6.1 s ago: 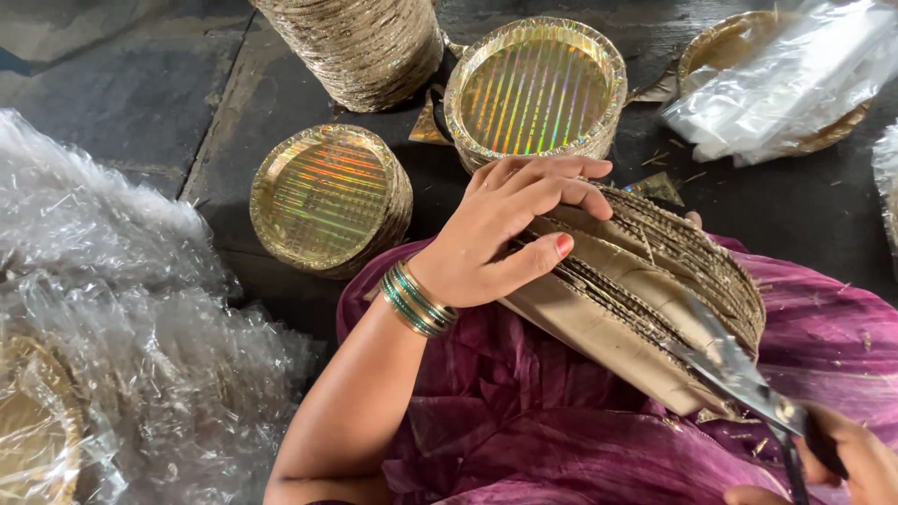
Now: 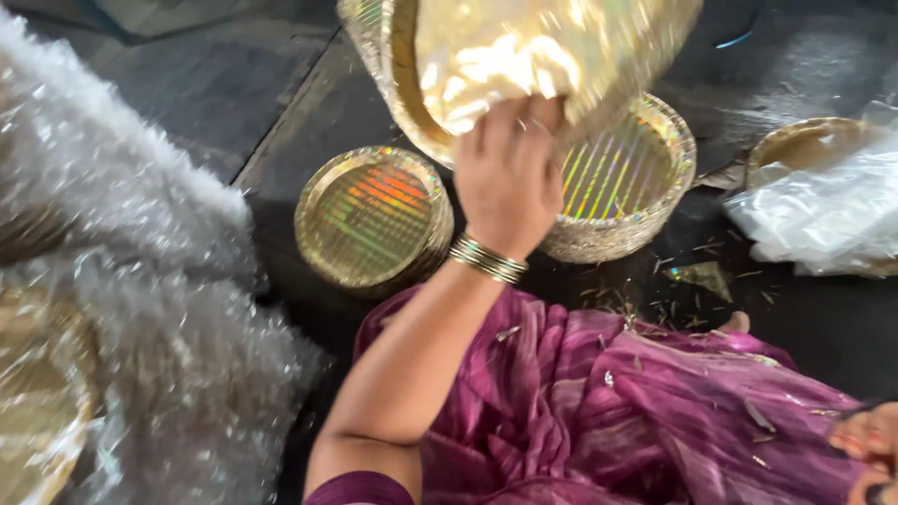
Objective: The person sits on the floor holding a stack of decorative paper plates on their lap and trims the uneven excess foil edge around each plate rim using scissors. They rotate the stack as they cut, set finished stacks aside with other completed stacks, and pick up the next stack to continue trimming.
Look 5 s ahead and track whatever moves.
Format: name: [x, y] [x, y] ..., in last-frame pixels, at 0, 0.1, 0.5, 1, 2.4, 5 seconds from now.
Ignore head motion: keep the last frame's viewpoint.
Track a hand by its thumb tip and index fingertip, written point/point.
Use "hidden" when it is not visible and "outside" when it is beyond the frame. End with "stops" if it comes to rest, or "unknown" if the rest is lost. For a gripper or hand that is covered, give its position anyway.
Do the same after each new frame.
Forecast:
black-handled metal scissors: hidden hidden [851, 343] [836, 353] [825, 344] hidden
stack of plain gold foil plates: [540, 56] [595, 75] [602, 142] [588, 144] [589, 95] [582, 116]
stack of striped holographic gold plates: [369, 217] [369, 217] [369, 217] [369, 217] [369, 217] [345, 182]
left hand: [551, 150]/[552, 111] [591, 183]/[606, 153] [613, 222]/[622, 205] [598, 234]/[619, 202] [609, 164]/[638, 150] [396, 200]/[370, 175]

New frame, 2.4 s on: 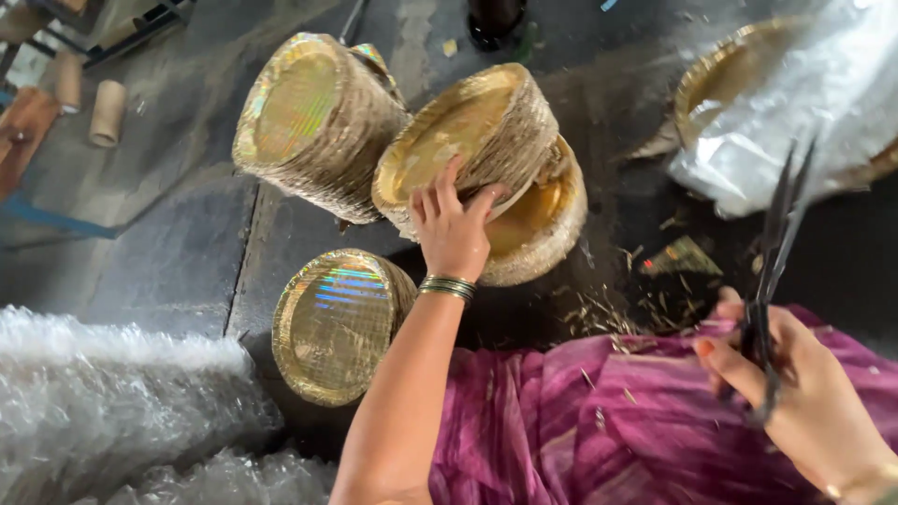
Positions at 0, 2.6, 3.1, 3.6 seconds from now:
black-handled metal scissors: [759, 309] hidden [750, 249] outside
stack of plain gold foil plates: [460, 143] [461, 170] stops
stack of striped holographic gold plates: [337, 325] [282, 321] outside outside
left hand: [485, 213]/[501, 192] [326, 320]/[295, 309] outside outside

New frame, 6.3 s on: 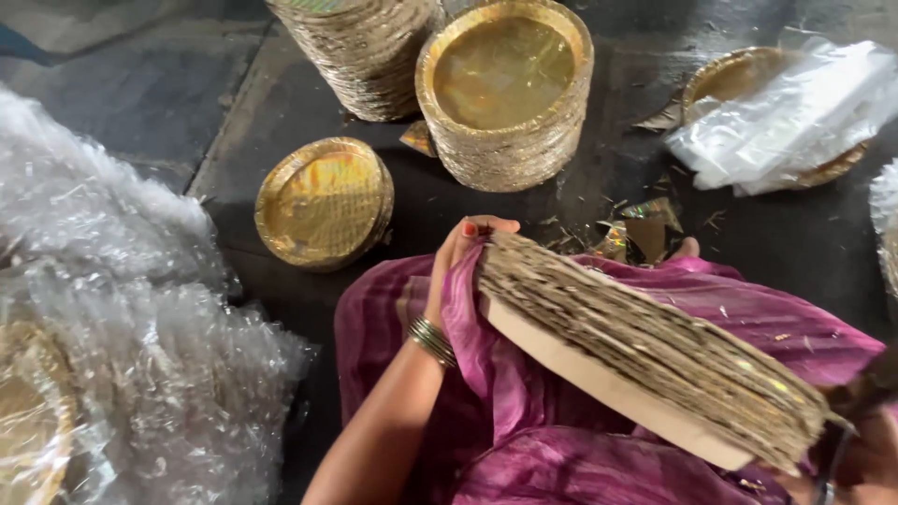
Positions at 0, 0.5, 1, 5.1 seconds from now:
stack of plain gold foil plates: [504, 73] [504, 73] [504, 73] [533, 84]
stack of striped holographic gold plates: [648, 353] [644, 365] [635, 389] [365, 170]
left hand: [469, 223]/[505, 232] [515, 320]/[501, 185] [586, 411]/[589, 286] [500, 162]/[488, 126]

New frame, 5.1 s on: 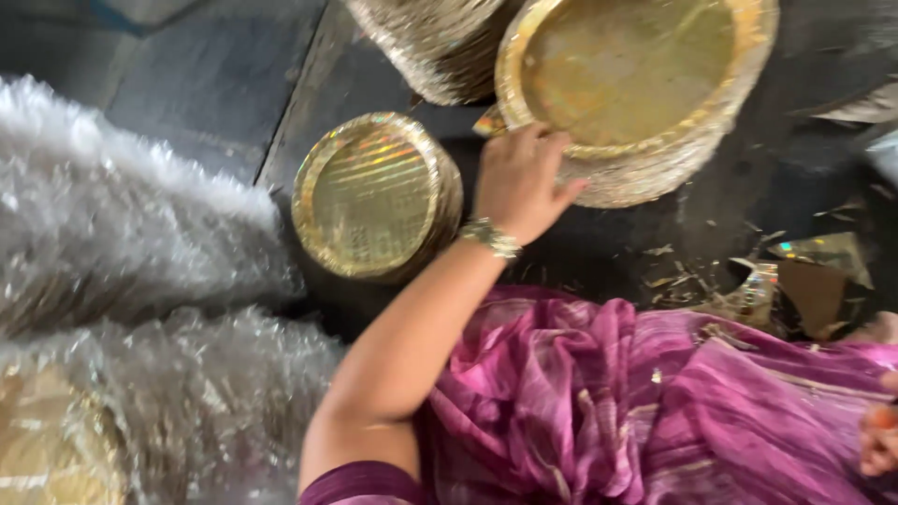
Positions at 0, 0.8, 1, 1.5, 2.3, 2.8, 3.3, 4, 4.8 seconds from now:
black-handled metal scissors: hidden outside outside outside hidden hidden [770, 475] [755, 424] [796, 380]
stack of plain gold foil plates: [631, 63] [675, 10] [851, 166] outside outside [441, 404] outside outside [294, 319]
left hand: [576, 184]/[559, 139] [641, 105]/[636, 42] [662, 237]/[642, 172] outside/[485, 397] outside [291, 478]/[271, 388] outside/[253, 457] outside/[261, 474] [200, 429]/[225, 365]
right hand: [880, 358]/[877, 349] [842, 404]/[840, 389] outside/[889, 393] outside unknown

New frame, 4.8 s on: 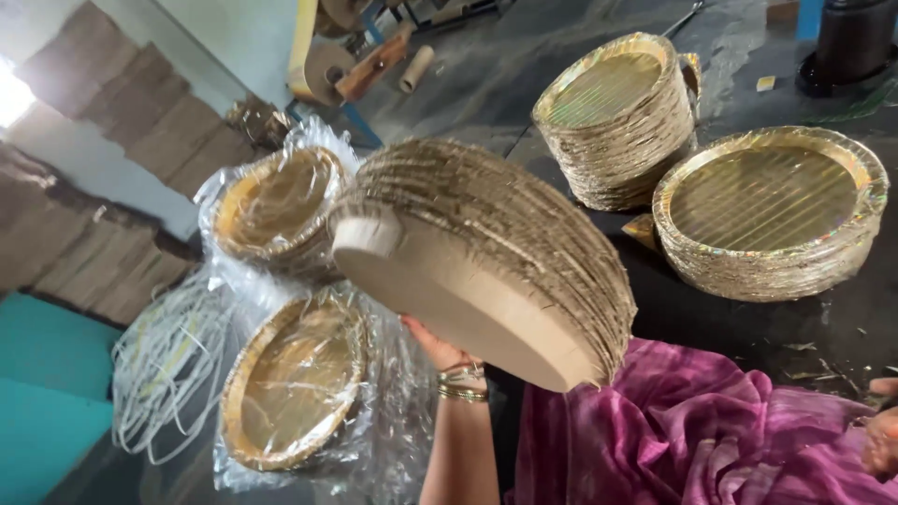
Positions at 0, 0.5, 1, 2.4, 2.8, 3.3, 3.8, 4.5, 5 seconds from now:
stack of plain gold foil plates: [480, 264] [526, 122] [536, 208] [532, 222] stops
stack of striped holographic gold plates: [766, 199] [766, 199] [766, 199] [768, 145] outside [797, 394] [724, 462] [823, 454] [830, 402]
left hand: [400, 319]/[420, 290] [547, 188]/[512, 177] [545, 261]/[556, 244] [788, 207]/[808, 155] [805, 241]/[803, 179] [631, 412]/[657, 363] outside/[684, 405] [694, 353]/[728, 315] [713, 253]/[735, 267]

